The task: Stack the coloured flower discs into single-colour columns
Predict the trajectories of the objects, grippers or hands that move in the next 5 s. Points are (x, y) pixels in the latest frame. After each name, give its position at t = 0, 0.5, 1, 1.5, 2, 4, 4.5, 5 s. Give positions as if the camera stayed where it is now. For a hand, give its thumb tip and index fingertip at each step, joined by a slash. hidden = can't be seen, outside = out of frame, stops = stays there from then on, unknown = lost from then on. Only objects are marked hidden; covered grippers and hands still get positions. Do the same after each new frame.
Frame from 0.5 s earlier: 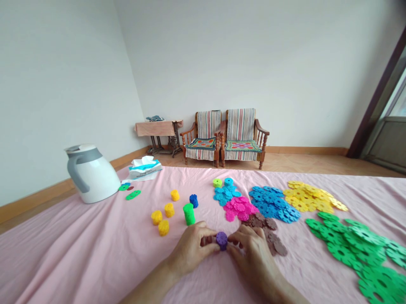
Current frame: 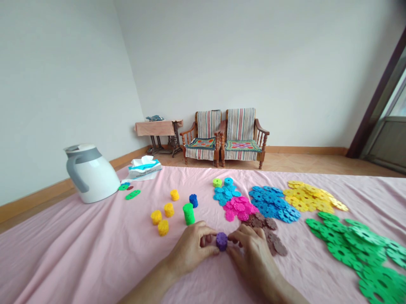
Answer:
purple flower disc stack: (221, 241) (221, 241) (222, 241) (222, 241) (184, 235) stops
left hand: (220, 251)/(223, 243) (219, 251)/(219, 249) (220, 253)/(223, 240) (220, 245)/(220, 238) (185, 211)/(189, 219) (185, 272)/(190, 259) (169, 261)/(163, 231) (170, 262)/(166, 229)
right hand: (231, 243)/(229, 249) (228, 245)/(227, 250) (231, 243)/(228, 246) (230, 244)/(229, 249) (232, 246)/(228, 248) (204, 241)/(194, 249) (202, 247)/(190, 246) (200, 247)/(186, 241)

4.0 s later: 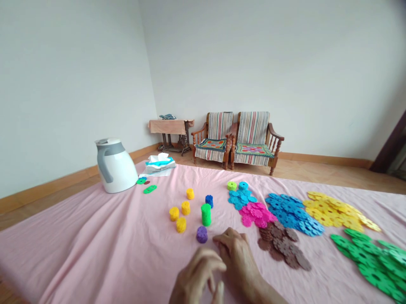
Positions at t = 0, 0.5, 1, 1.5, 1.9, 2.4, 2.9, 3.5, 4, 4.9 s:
pile of brown flower discs: (282, 244) (282, 244) (282, 244) (282, 244) (282, 244) (282, 244) (272, 238) (271, 239) (269, 239) (277, 258)
left hand: (210, 270)/(214, 258) (190, 257)/(183, 227) (190, 258)/(186, 225) (190, 259)/(188, 229) (194, 258)/(196, 242) (251, 278)/(262, 271) (279, 260)/(274, 237) (277, 264)/(271, 239) (272, 260)/(269, 222) (252, 259)/(257, 249)
right hand: (223, 242)/(212, 249) (221, 248)/(208, 246) (218, 247)/(204, 240) (221, 248)/(206, 244) (230, 246)/(218, 242) (311, 223)/(303, 218) (279, 233)/(273, 221) (276, 236)/(271, 228) (271, 243)/(265, 225) (290, 222)/(283, 227)

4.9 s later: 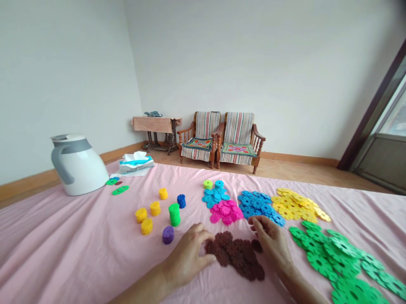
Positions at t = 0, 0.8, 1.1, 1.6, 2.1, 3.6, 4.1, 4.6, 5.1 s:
brown flower disc: (210, 247) (207, 255) (207, 256) (206, 257) (219, 251) (200, 237) stops
brown flower disc: hidden hidden hidden hidden hidden hidden hidden (219, 244) (194, 249)
left hand: (213, 259)/(219, 248) (213, 270)/(220, 259) (207, 272)/(215, 259) (206, 267)/(213, 262) (218, 259)/(226, 248) (197, 243)/(202, 243) (223, 245)/(235, 241) (220, 252)/(227, 246) (189, 258)/(203, 248)
right hand: (253, 220)/(248, 224) (252, 223)/(249, 229) (252, 222)/(248, 229) (251, 223)/(247, 229) stops

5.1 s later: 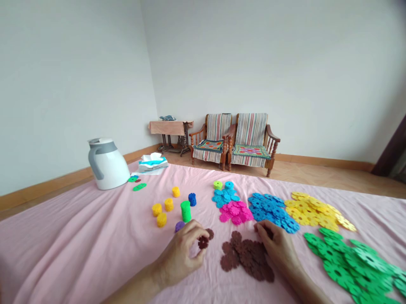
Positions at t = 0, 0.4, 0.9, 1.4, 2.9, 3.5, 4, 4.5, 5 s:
pile of brown flower discs: (248, 256) (248, 256) (248, 256) (248, 256) (248, 256) (248, 256) (231, 252) (250, 257) (250, 257)
brown flower disc: (203, 242) (209, 229) (208, 232) (209, 232) hidden hidden hidden hidden hidden
left hand: (199, 250)/(211, 242) (208, 234)/(212, 234) (207, 239)/(213, 238) (205, 240)/(214, 241) (218, 256)/(224, 242) (218, 256)/(222, 246) (219, 258)/(219, 243) (227, 280)/(231, 257) (230, 282)/(234, 264)
right hand: (257, 224)/(255, 232) (257, 224)/(255, 232) (257, 224)/(255, 233) (257, 224)/(254, 231) (241, 244)/(237, 239) (240, 249)/(242, 249) (233, 238)/(232, 246) (264, 224)/(262, 228) (263, 224)/(260, 229)

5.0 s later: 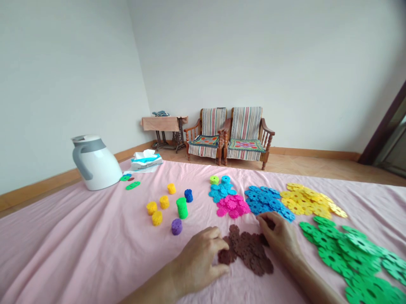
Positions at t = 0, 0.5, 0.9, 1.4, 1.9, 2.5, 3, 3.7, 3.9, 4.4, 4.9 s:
brown flower disc: (225, 256) (221, 247) (213, 233) (214, 236) (217, 237) (217, 240) (217, 243) (207, 235) stops
left hand: (229, 276)/(232, 258) (221, 257)/(225, 250) (212, 240)/(216, 234) (215, 243)/(222, 235) (217, 247)/(224, 235) (217, 250)/(227, 239) (223, 254)/(230, 245) (209, 244)/(216, 231) (204, 242)/(220, 236) (206, 240)/(221, 241) (206, 240)/(219, 242)

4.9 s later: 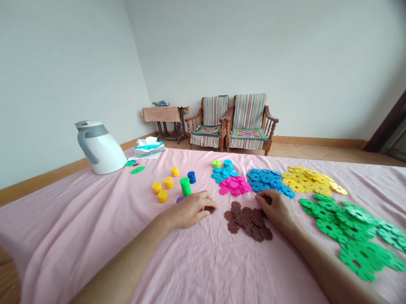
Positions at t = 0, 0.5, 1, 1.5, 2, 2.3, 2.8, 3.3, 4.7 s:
brown flower disc: hidden hidden hidden hidden (237, 216) (218, 196) (211, 202) stops
brown flower disc: hidden hidden hidden hidden hidden (231, 227) (231, 227) (231, 227) (211, 198)
left hand: (208, 213)/(220, 215) (209, 214)/(218, 216) (222, 218)/(229, 208) (248, 229)/(249, 216) (238, 226)/(242, 218) (219, 206)/(221, 200) (212, 213)/(213, 207) (220, 216)/(220, 205) (211, 205)/(214, 200)

